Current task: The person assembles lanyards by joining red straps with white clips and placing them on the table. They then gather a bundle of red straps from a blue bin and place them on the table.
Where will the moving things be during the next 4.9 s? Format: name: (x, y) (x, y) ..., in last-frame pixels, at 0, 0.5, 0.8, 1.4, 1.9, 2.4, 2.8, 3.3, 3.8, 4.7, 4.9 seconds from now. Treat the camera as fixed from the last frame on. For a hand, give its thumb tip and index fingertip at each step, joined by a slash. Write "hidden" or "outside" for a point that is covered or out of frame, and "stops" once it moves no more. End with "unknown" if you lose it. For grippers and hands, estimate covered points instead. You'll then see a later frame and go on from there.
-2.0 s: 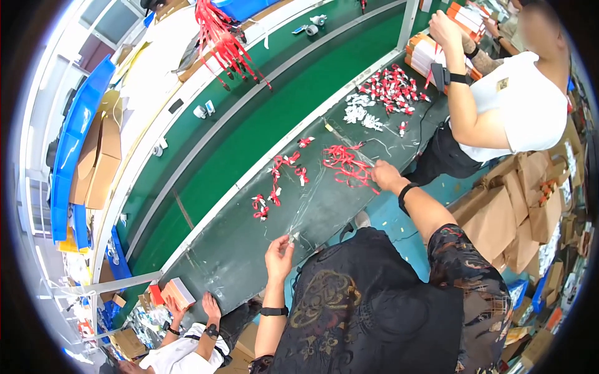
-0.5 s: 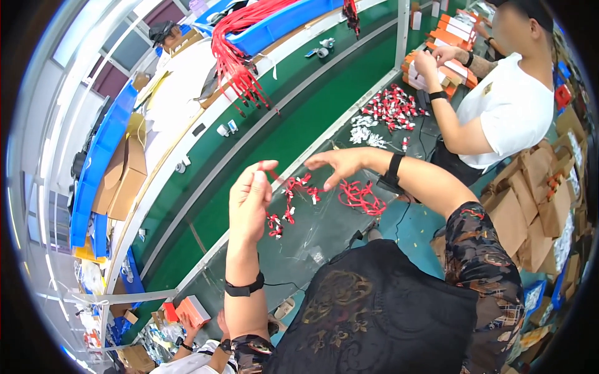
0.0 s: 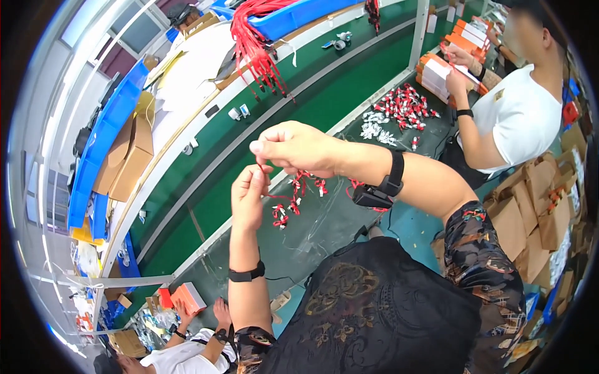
red lanyard strap: (263, 175) (315, 185) (323, 205) (310, 221) (312, 221) (301, 219) (289, 230) (295, 217) (291, 222) (296, 247) (284, 245)
white clip tie: hidden hidden hidden hidden (367, 137) (294, 214) (298, 236) (286, 193) (282, 218) (297, 250) (284, 241)
left hand: (258, 169)/(270, 171) (335, 212)/(335, 204) (297, 214)/(305, 219) (296, 240)/(291, 242) (300, 225)/(296, 230) (295, 223)/(291, 223) (289, 228)/(291, 232) (293, 218)/(311, 219) (291, 224)/(297, 228) (300, 247)/(306, 242) (288, 242)/(290, 241)
right hand: (252, 149)/(264, 164) (279, 137)/(288, 152) (355, 197)/(360, 200) (383, 147)/(382, 142) (370, 133)/(367, 124) (296, 216)/(292, 211) (301, 236)/(302, 229) (292, 198)/(291, 196) (289, 216)/(288, 210) (323, 258)/(316, 256) (345, 242)/(338, 241)

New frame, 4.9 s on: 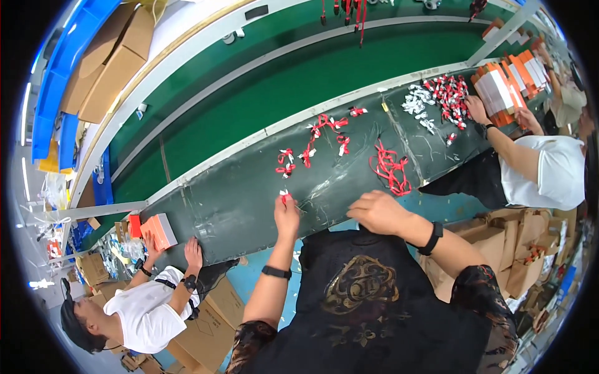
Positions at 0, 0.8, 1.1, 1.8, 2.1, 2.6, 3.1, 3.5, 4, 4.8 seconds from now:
red lanyard strap: (284, 199) (276, 176) stops
red lanyard strap: hidden hidden hidden (392, 178) (385, 180) (429, 183) (417, 159) (379, 149) (386, 192) (325, 203)
bunch of loose red straps: (390, 169) (384, 165) (380, 166) (386, 144) stops
left hand: (289, 196)/(290, 194) (290, 227)/(287, 224) (296, 242)/(293, 241) (303, 225)/(299, 219) (303, 229)/(298, 223) (361, 211)/(361, 191) (380, 187)/(380, 189) (365, 155)/(372, 157) (353, 207)/(344, 175) (312, 204)/(313, 209)
right hand: (359, 221)/(352, 217) (387, 183)/(391, 176) (384, 191)/(389, 177) (392, 167)/(398, 164) (385, 193)/(388, 191) (426, 155)/(420, 160) (434, 110)/(428, 116) (372, 158)/(351, 124) (354, 193)/(344, 196) (418, 132)/(424, 121)

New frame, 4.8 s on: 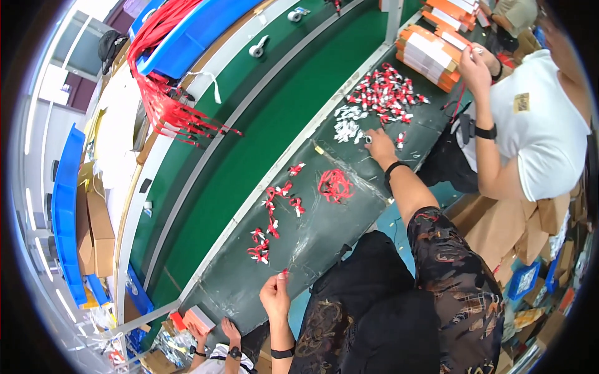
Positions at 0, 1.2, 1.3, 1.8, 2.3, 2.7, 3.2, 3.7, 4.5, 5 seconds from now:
red lanyard strap: (285, 274) (266, 307) (263, 311) (257, 300) (254, 301) (247, 299) (237, 246) stops
white clip tie: (368, 138) (259, 304) (255, 310) (261, 297) (249, 291) (243, 298) (240, 245) stops
red lanyard strap: hidden hidden hidden hidden hidden hidden hidden hidden (293, 203) (284, 230)
left hand: (279, 275)/(285, 277) (258, 275)/(254, 269) (255, 277)/(258, 271) (272, 285)/(269, 281) (262, 285)/(268, 275) (257, 282)/(254, 279) (249, 251)/(235, 244) (272, 288)/(268, 285) (265, 249)/(256, 238) (275, 217)/(279, 212)
right hand: (367, 147)/(368, 134) (274, 285)/(277, 285) (270, 291)/(271, 291) (279, 279)/(276, 277) (279, 285)/(273, 283) (291, 300)/(281, 304) (368, 259)/(364, 258) (364, 213)/(364, 209) (293, 198)/(299, 197) (270, 223)/(278, 215)

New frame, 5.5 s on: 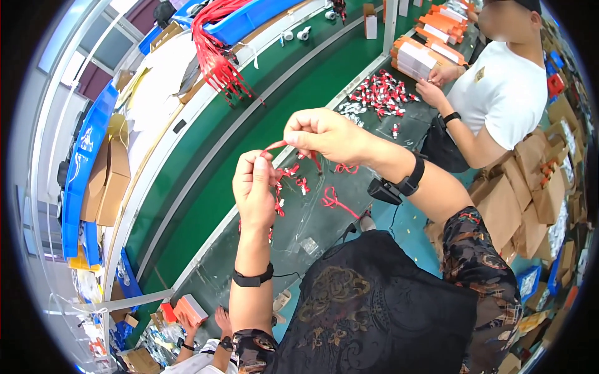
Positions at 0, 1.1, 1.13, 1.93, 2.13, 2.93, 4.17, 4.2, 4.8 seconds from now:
red lanyard strap: (277, 146) (302, 239) (299, 235) (291, 234) (282, 236) (297, 240) (284, 269) (282, 270) (262, 257)
white clip tie: hidden (353, 127) (353, 127) (289, 244) (291, 242) (296, 236) (287, 273) (285, 273) (265, 255)
left hand: (262, 160)/(269, 152) (283, 259)/(280, 262) (281, 256)/(279, 259) (266, 238)/(269, 244) (268, 234)/(277, 235) (283, 229)/(289, 227) (280, 270)/(282, 264) (279, 269)/(281, 264) (285, 264)/(270, 256)
right hand: (288, 138)/(290, 145) (358, 137)/(356, 135) (358, 138)/(356, 135) (287, 232)/(290, 240) (291, 238)/(294, 239) (301, 235)/(303, 230) (296, 275)/(290, 272) (298, 274)/(291, 271) (360, 157)/(366, 155)

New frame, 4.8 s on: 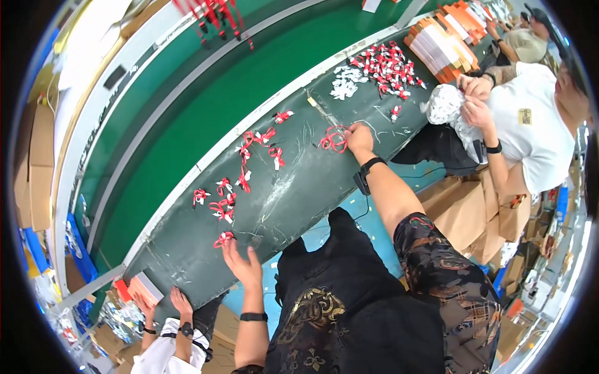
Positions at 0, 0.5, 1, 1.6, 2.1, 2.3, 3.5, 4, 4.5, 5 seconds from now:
red lanyard strap: (343, 137) (322, 138) (305, 177) (263, 242) (280, 262) (276, 238) (276, 241) (270, 253) (278, 237) (264, 238)
white clip tie: hidden hidden hidden hidden hidden hidden (252, 221) (273, 264) (278, 241) (251, 230)
left hand: (248, 251)/(232, 242) (316, 180)/(290, 138) (278, 182)/(289, 183) (248, 241)/(241, 258) (295, 252)/(288, 230) (295, 235)/(294, 231) (268, 251)/(263, 251) (260, 250)/(260, 253) (280, 242)/(275, 246) (277, 253)/(280, 249)
right hand: (346, 132)/(352, 130) (335, 145)/(337, 144) (337, 182)/(344, 175) (271, 241)/(279, 239) (266, 248)/(258, 240) (260, 225)/(258, 216) (268, 216)/(262, 215) (287, 265)/(288, 256) (283, 236)/(281, 233) (265, 248)/(265, 245)

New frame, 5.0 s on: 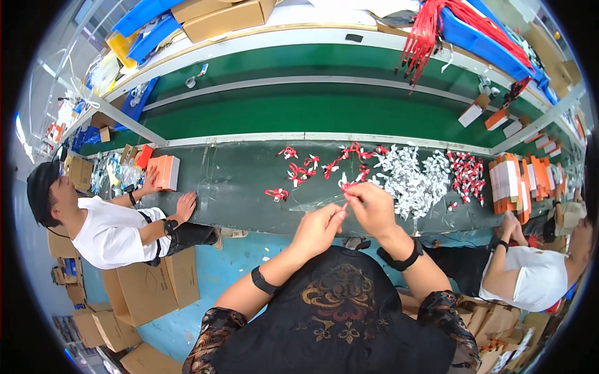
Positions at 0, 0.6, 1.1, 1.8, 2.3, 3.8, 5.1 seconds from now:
red lanyard strap: (346, 194) (336, 219) (325, 228) (302, 178) hidden hidden hidden
white clip tie: (343, 182) (336, 216) (320, 229) (303, 176) hidden hidden hidden
bunch of loose red straps: hidden hidden hidden (363, 230) (363, 230) (409, 233) (441, 237)
left hand: (343, 211)/(344, 213) (328, 217)/(326, 212) (321, 235)/(324, 227) (304, 187)/(302, 172) (320, 247)/(335, 219) (325, 245)/(338, 224) (318, 230)/(319, 214)
right hand: (343, 199)/(345, 198) (345, 221)/(342, 217) (332, 230)/(332, 227) (325, 298)/(330, 292) (323, 273)/(335, 266) (417, 227)/(424, 231) (447, 231)/(452, 230)

